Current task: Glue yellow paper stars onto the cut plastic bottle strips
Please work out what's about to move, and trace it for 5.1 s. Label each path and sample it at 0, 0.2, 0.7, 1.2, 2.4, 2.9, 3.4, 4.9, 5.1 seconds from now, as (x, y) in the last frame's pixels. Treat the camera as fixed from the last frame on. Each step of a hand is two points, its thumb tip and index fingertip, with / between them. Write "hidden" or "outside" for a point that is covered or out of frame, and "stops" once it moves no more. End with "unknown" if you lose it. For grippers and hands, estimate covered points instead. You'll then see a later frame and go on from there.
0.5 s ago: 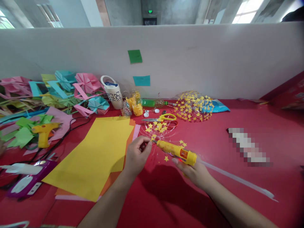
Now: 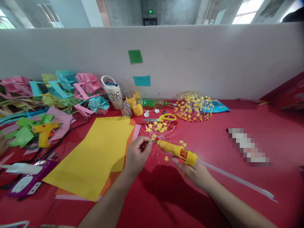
yellow hot glue gun: (179, 153) (178, 154) (155, 170) (159, 173) stops
yellow paper star: (154, 137) (154, 136) (154, 140) (162, 151) (162, 150) (165, 144) (167, 139) (163, 145) (162, 143)
left hand: (151, 142)/(151, 146) (149, 142)/(150, 145) (152, 141)/(152, 142) (161, 151)/(160, 154) (160, 148)/(160, 153) (157, 145)/(157, 140) (159, 143)/(161, 142) stops
right hand: (172, 159)/(167, 155) (172, 160)/(174, 162) (165, 178)/(159, 171) (168, 154)/(164, 152) (167, 152)/(164, 152) (168, 141)/(168, 143) (169, 138)/(171, 140) (163, 140)/(165, 145) (167, 136)/(168, 141)

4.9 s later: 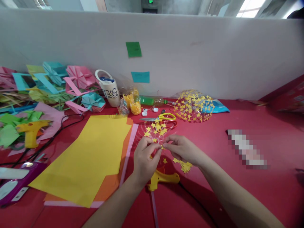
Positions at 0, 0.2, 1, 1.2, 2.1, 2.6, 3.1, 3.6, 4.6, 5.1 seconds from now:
yellow hot glue gun: (157, 178) (157, 178) (157, 178) (157, 178) (157, 178) (157, 178) (157, 178) (156, 177) (182, 160) (182, 161)
yellow paper star: (162, 147) (161, 145) (158, 140) (158, 140) (158, 140) (158, 140) (158, 140) (158, 140) hidden hidden
yellow paper star: hidden hidden hidden hidden hidden hidden (178, 160) (157, 153) (153, 144) (154, 144)
left hand: (159, 148)/(161, 147) (157, 147)/(159, 146) (151, 148)/(152, 149) (147, 145)/(147, 146) (145, 144)/(141, 143) (151, 150)/(153, 149) (164, 164)/(168, 163) (155, 154)/(155, 161) (150, 146)/(151, 151) (151, 147)/(152, 153)
right hand: (163, 143)/(165, 148) (166, 139)/(168, 144) (186, 145)/(186, 146) (186, 144)/(185, 145) (176, 160)/(177, 161) (179, 155)/(176, 156) (182, 158)/(179, 155) (167, 176)/(164, 173) (175, 169)/(172, 162) (176, 170)/(174, 168)

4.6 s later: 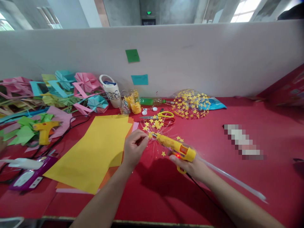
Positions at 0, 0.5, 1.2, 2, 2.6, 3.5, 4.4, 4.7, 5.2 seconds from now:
yellow hot glue gun: (177, 148) (177, 149) (177, 149) (154, 166) (156, 168) stops
yellow paper star: (151, 136) (151, 136) (151, 136) (151, 138) (160, 144) (165, 132) (163, 135) (163, 135) (162, 132)
left hand: (148, 137)/(148, 141) (148, 138)/(149, 143) (149, 138)/(150, 143) (149, 138)/(149, 143) (159, 144)/(158, 149) (160, 136)/(161, 135) (162, 137)/(163, 135) (162, 136)/(163, 135) (162, 136)/(161, 133)
right hand: (169, 155)/(168, 151) (170, 156)/(170, 156) (170, 155)/(171, 157) (161, 171)/(158, 166) (167, 145)/(162, 145) (170, 132)/(171, 135) (167, 134)/(168, 136) (167, 134)/(168, 134) (172, 128)/(173, 129)

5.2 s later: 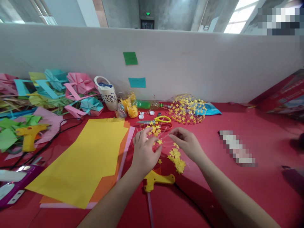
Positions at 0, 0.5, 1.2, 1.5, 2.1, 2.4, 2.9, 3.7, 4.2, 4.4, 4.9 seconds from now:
clear plastic bottle top cut into strips with stars: (153, 136) (153, 136) (155, 136) (155, 136) (153, 139) (152, 138) (151, 137) (154, 128) (158, 126) (159, 126) (155, 126)
left hand: (159, 144)/(158, 141) (156, 145)/(155, 142) (158, 141)/(157, 138) (155, 141)/(156, 138) (140, 130)/(139, 135) (132, 128)/(132, 135) (133, 146)/(137, 142) (149, 137)/(148, 132) (158, 139)/(152, 132) (159, 139)/(152, 134) (156, 139)/(149, 133)
right hand: (170, 136)/(171, 137) (176, 134)/(177, 137) (176, 136)/(177, 140) (177, 134)/(177, 139) (170, 144)/(161, 144) (170, 144)/(161, 143) (171, 133)/(172, 133) (168, 126)/(166, 126) (171, 125)/(169, 125) (172, 125)/(169, 125) (183, 117)/(181, 114)

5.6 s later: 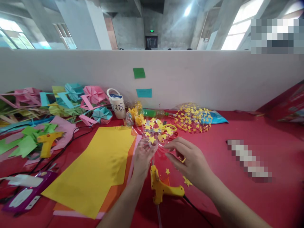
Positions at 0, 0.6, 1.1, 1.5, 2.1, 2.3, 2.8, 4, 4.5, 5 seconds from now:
right hand: (170, 153)/(165, 150) (172, 151)/(165, 151) (173, 151)/(168, 153) (172, 152)/(167, 146) (178, 150)/(171, 144) (181, 148)/(176, 144) (169, 155)/(165, 155) (172, 159)/(166, 155) (188, 149)/(182, 145) (163, 167)/(155, 159)

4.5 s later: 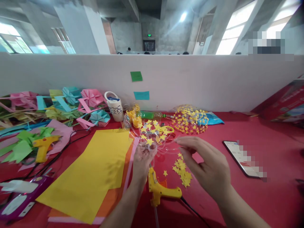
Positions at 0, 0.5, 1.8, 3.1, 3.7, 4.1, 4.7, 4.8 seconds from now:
right hand: (183, 150)/(177, 146) (159, 169)/(151, 160) (163, 164)/(158, 164) (174, 153)/(170, 153) (173, 152)/(169, 152) (174, 152)/(169, 151) (180, 151)/(172, 144) (189, 146)/(182, 143)

